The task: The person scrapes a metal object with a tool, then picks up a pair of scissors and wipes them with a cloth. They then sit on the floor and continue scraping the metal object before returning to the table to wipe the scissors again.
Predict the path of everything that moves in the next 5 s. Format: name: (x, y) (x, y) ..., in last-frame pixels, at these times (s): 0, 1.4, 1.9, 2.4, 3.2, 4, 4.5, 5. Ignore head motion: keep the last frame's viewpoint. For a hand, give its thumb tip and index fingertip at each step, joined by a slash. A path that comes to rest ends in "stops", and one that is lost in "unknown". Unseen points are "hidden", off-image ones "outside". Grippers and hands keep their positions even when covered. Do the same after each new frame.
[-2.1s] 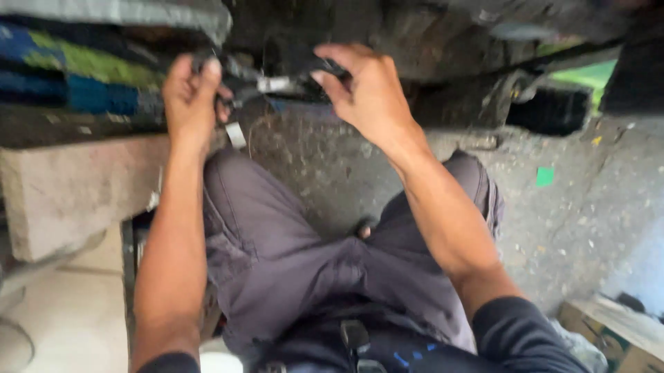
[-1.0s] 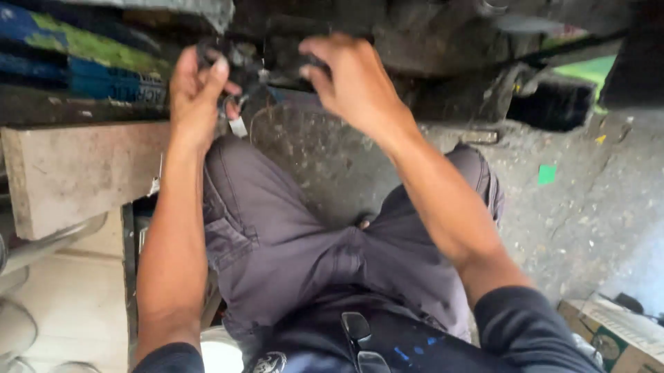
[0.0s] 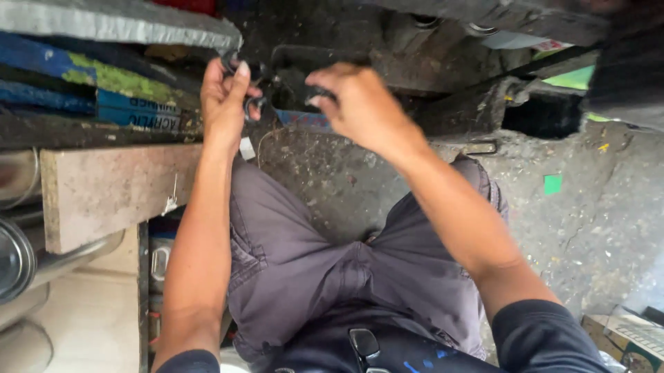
black-handled scissors: (255, 85) (267, 97) (268, 94) (268, 94) (269, 97) (268, 98) (269, 98) (264, 103)
dark-handled cleaning brush: (314, 94) (329, 90) (339, 79) (319, 97) (319, 87) (328, 71) (320, 75) (327, 69)
left hand: (244, 68)/(241, 71) (276, 136)/(258, 130) (289, 139)/(250, 139) (285, 132)/(261, 126) (283, 140)/(257, 131) (279, 140)/(246, 131) (282, 139)/(251, 122) (271, 147)/(238, 137)
right hand: (319, 96)/(311, 74) (334, 98)/(328, 85) (350, 91)/(348, 80) (333, 104)/(321, 87) (332, 90)/(324, 76) (327, 76)/(325, 59) (320, 81)/(316, 66) (325, 73)/(323, 54)

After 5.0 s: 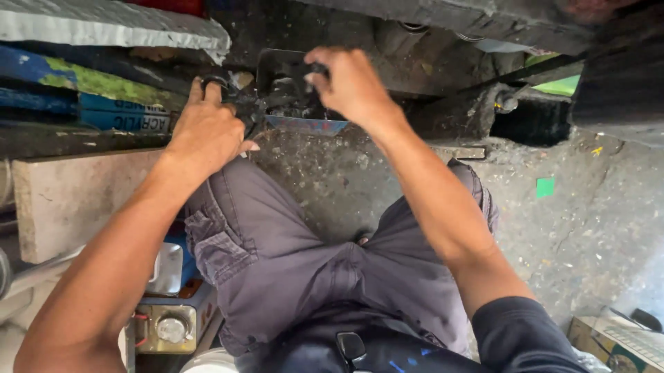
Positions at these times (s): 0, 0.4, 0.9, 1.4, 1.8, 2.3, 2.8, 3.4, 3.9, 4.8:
black-handled scissors: (249, 104) (243, 106) (249, 109) (244, 116) (246, 117) (244, 114) (249, 95) (248, 97) (249, 98) (247, 107)
dark-handled cleaning brush: (311, 73) (300, 83) (333, 69) (322, 85) (304, 90) (307, 94) (318, 81) (314, 94) (302, 101) (315, 89)
left hand: (256, 150)/(222, 138) (252, 151)/(222, 133) (263, 148)/(231, 144) (260, 150)/(228, 149) (261, 146)/(230, 150) (259, 146)/(236, 138) (258, 137)/(230, 121) (258, 140)/(227, 140) (259, 134)/(237, 119) (242, 154)/(225, 137)
right hand: (309, 76)/(307, 56) (298, 88)/(293, 68) (328, 77)/(328, 57) (320, 93)/(316, 69) (300, 99)/(298, 83) (309, 94)/(306, 76) (313, 89)/(312, 70) (320, 99)/(314, 78) (309, 105)/(300, 86) (322, 87)/(316, 75)

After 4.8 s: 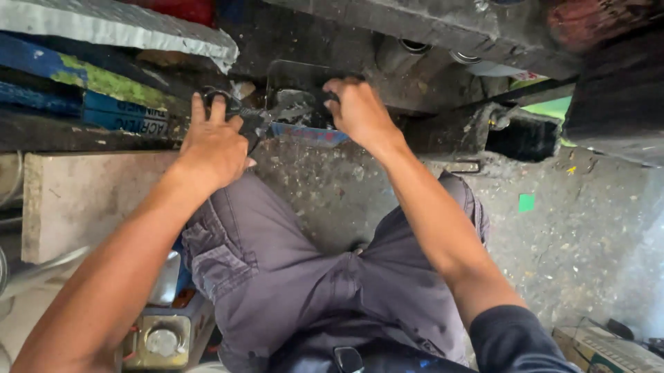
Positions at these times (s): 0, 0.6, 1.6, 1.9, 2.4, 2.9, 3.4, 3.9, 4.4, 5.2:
black-handled scissors: (255, 116) (253, 125) (266, 118) (265, 118) (253, 107) (249, 108) (238, 104) (247, 97) (249, 91) (251, 90)
dark-handled cleaning brush: (324, 100) (329, 105) (339, 94) (336, 94) (328, 100) (342, 95) (319, 103) (310, 104) (333, 94) (357, 110)
left hand: (248, 162)/(232, 145) (251, 161)/(234, 147) (272, 137)/(246, 149) (278, 143)/(242, 146) (270, 118)/(237, 138) (254, 98)/(249, 135) (193, 78)/(215, 85) (212, 58)/(233, 74) (204, 57)/(225, 72) (201, 87)/(220, 90)
right hand: (330, 99)/(325, 88) (332, 109)/(323, 92) (340, 106)/(329, 90) (334, 105)/(326, 86) (336, 104)/(326, 89) (339, 108)/(330, 88) (329, 107)/(322, 90) (315, 109)/(309, 89) (337, 100)/(335, 84) (352, 118)/(363, 98)

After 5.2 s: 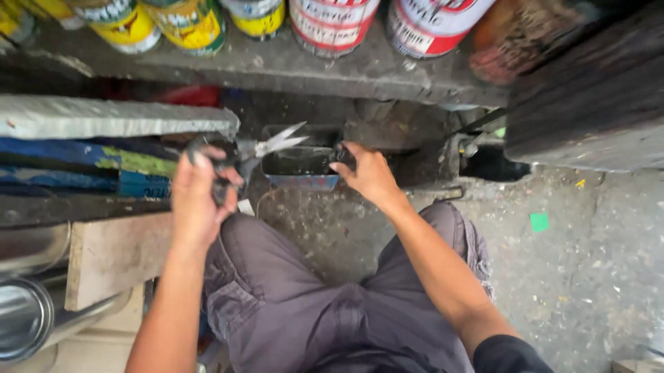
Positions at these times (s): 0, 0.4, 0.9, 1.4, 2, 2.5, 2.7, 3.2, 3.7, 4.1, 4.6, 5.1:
black-handled scissors: (245, 153) (231, 171) (235, 153) hidden hidden hidden hidden hidden hidden hidden hidden hidden
left hand: (205, 157)/(221, 156) (206, 162)/(222, 165) (238, 165)/(234, 172) unknown
right hand: (336, 164)/(345, 146) (356, 182)/(357, 167) unknown

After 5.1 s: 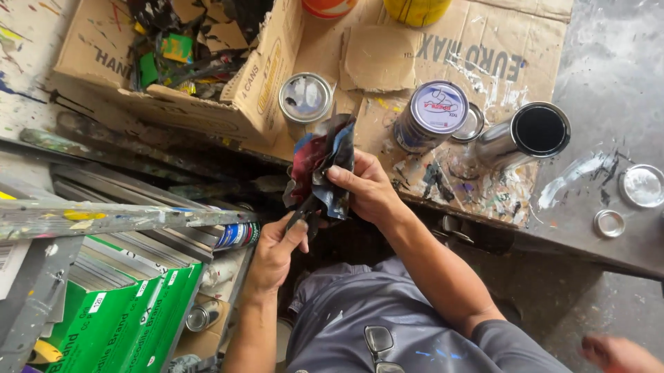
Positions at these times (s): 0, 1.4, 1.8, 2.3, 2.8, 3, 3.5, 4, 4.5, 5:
black-handled scissors: (302, 210) (348, 161) (383, 175) (369, 191) (361, 162) (364, 159) (381, 169) (347, 184) (347, 192) (350, 246)
red, blue and black stained cloth: (323, 168) (437, 98) (412, 147) (444, 171) (402, 154) (401, 148) (428, 132) (452, 140) (407, 152) (608, 290)
left hand: (302, 224)/(306, 253) (337, 203)/(350, 251) (360, 210)/(372, 251) (350, 221)/(344, 270) (392, 200)/(390, 205) (404, 196)/(387, 211) (398, 201)/(378, 217) (364, 219)/(348, 237) (353, 232)/(335, 244) (342, 276)/(332, 301)
right hand: (331, 171)/(329, 167) (451, 87)/(442, 87) (417, 140)/(410, 143) (417, 167)/(418, 162) (403, 145)/(392, 151) (391, 140)/(389, 145) (428, 113)/(424, 121) (472, 113)/(462, 112) (417, 134)/(412, 139) (637, 278)/(639, 275)

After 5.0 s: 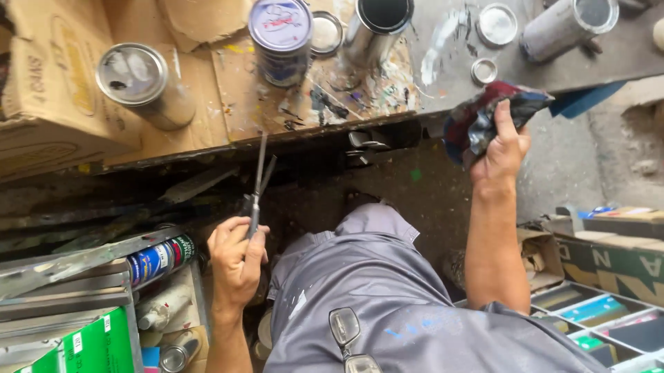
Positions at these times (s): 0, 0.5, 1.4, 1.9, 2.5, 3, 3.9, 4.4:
black-handled scissors: (255, 202) (416, 162) (391, 155) hidden hidden hidden hidden hidden
red, blue and black stained cloth: (490, 122) (520, 126) (453, 160) (478, 142) (363, 137) (185, 101) (120, 64) (120, 64)
left hand: (259, 234)/(266, 262) (393, 174)/(395, 204) (373, 156)/(390, 150) (397, 149)/(399, 144) (364, 164)/(361, 155) (191, 108)/(190, 113) (307, 58)/outside (302, 50)/outside
right hand: (505, 100)/(507, 97) (524, 109)/(523, 116) (446, 152)/(451, 157) (475, 131)/(478, 137) (374, 118)/(373, 122) (347, 103)/(340, 103) (404, 122)/(399, 118) (446, 96)/(440, 94)

